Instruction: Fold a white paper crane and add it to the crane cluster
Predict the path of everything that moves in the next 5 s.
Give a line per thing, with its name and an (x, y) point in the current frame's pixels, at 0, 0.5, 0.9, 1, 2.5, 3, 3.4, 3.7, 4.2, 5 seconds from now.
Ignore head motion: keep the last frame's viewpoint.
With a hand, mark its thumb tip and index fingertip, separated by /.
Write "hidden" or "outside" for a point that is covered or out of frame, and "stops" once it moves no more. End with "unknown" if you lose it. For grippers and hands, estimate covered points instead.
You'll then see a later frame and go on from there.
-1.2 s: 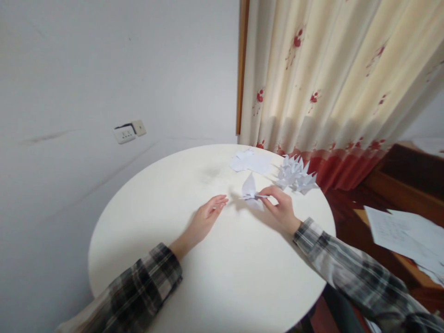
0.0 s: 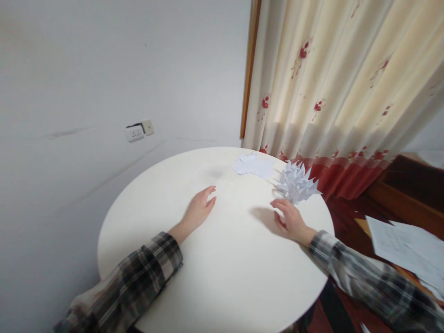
left hand: (215, 198)/(217, 188) (223, 210)/(219, 195) (223, 210)/(219, 195) unknown
right hand: (276, 214)/(268, 205) (233, 212)/(234, 196) (233, 212)/(234, 195) unknown

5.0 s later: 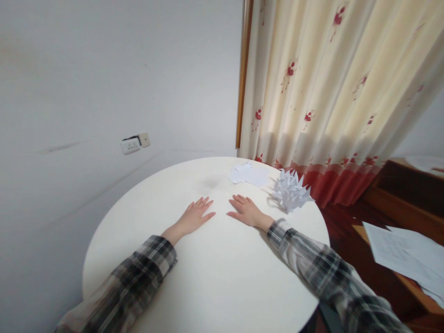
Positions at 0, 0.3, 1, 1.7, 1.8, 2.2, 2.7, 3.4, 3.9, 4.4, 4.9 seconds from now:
white paper crane: hidden hidden hidden hidden hidden hidden (303, 202) (257, 205) (224, 198) (219, 197) (202, 195)
white paper crane: hidden hidden hidden hidden hidden hidden (319, 212) (271, 210) (238, 202) (233, 203) (231, 205)
right hand: (228, 214)/(229, 200) (233, 195)/(241, 181) (249, 177)/(255, 176) (236, 199)/(233, 198) (238, 202)/(231, 195) (286, 196)/(283, 189) (288, 203)/(282, 200) (286, 208)/(279, 205) (240, 210)/(240, 203) (249, 200)/(245, 192) (232, 218)/(224, 212)

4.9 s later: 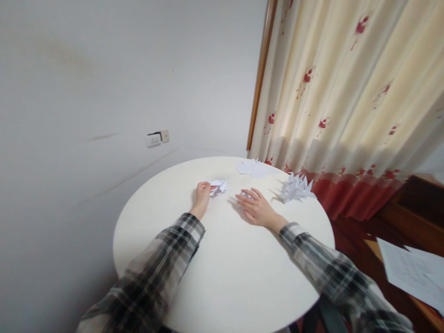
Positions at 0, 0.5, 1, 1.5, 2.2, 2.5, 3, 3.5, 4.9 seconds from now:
white paper crane: (218, 188) (233, 195) (243, 192) (244, 188) (246, 187) (245, 188) (236, 186) (235, 191) (235, 190)
white paper crane: (246, 198) (252, 184) stops
left hand: (210, 184)/(210, 184) (227, 189)/(226, 189) (223, 187)/(223, 185) (235, 197)/(237, 192) (233, 195)/(237, 189) (233, 195)/(238, 189) (229, 191)/(232, 186) (233, 194)/(232, 189) (230, 194)/(230, 190)
right hand: (246, 210)/(239, 205) (243, 200)/(242, 188) (248, 191)/(247, 193) (249, 187)/(249, 192) (250, 188)/(251, 193) (250, 190)/(250, 192) (243, 193)/(242, 195) (242, 195)/(242, 191) (244, 192)/(244, 191)

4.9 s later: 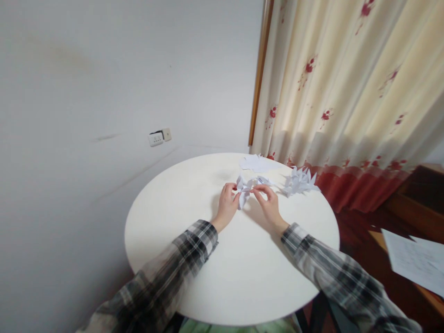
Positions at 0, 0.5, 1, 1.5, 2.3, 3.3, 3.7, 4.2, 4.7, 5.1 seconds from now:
white paper crane: (243, 190) (245, 193) (246, 187) (244, 200) (253, 190) (257, 190) (256, 192) (250, 200) (248, 206) (238, 210)
left hand: (238, 194)/(239, 189) (242, 196)/(244, 193) (242, 193)/(244, 191) (238, 190)/(238, 191) (247, 192)/(246, 197) (249, 198)/(249, 213) (248, 196)/(246, 206) (245, 191)/(248, 191) (245, 196)/(248, 194) (242, 191)/(243, 192)
right hand: (254, 191)/(254, 190) (252, 193)/(250, 192) (251, 194)/(250, 194) (249, 195)/(249, 194) (257, 187)/(258, 189) (255, 189)/(259, 186) (253, 191)/(254, 190) (245, 209)/(244, 204) (245, 218)/(246, 215) (252, 192)/(247, 201)

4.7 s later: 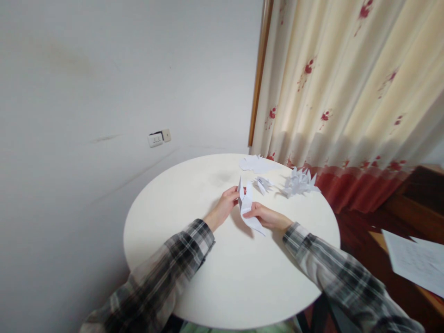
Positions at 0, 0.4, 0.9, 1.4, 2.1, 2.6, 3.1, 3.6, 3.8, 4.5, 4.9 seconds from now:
white paper crane: (247, 204) (236, 209) (236, 217) (236, 217) (237, 216) (237, 215) (237, 214) (244, 199) (242, 199) (249, 197) (246, 196)
left hand: (244, 194)/(246, 192) (240, 190)/(241, 191) (247, 196)/(248, 197) (246, 195)/(249, 197) (253, 197)/(254, 200) (245, 194)/(244, 199) (238, 190)/(238, 193) (245, 193)/(243, 199) (243, 192)/(240, 198) (247, 198)/(240, 188) (244, 194)/(247, 185)
right hand: (244, 217)/(245, 215) (251, 191)/(246, 200) (251, 193)/(249, 189) (252, 192)/(249, 189) (254, 193)/(253, 194) (250, 192)/(249, 195) (243, 200)/(244, 196) (248, 193)/(251, 194) (247, 195)/(250, 187) (250, 193)/(253, 196) (250, 193)/(252, 197)

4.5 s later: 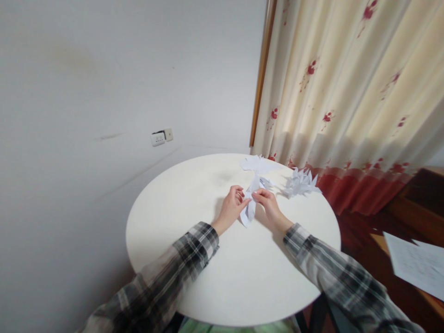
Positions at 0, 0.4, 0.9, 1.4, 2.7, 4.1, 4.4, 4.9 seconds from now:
white paper crane: (251, 200) (248, 198) (250, 197) (250, 199) (245, 193) (248, 195) (247, 189) (245, 196)
left hand: (250, 200)/(243, 190) (247, 197)/(249, 188) (248, 197)/(250, 190) (244, 194)/(248, 192) (244, 197)/(243, 198) (246, 198)/(246, 191) (247, 194)/(246, 190) (243, 192)/(242, 193)
right hand: (252, 195)/(255, 198) (252, 196)/(255, 200) (251, 197)/(252, 201) (254, 194)/(255, 197) (250, 197)/(253, 192) (252, 196)/(251, 188) (252, 197)/(253, 182) (259, 192)/(258, 185)

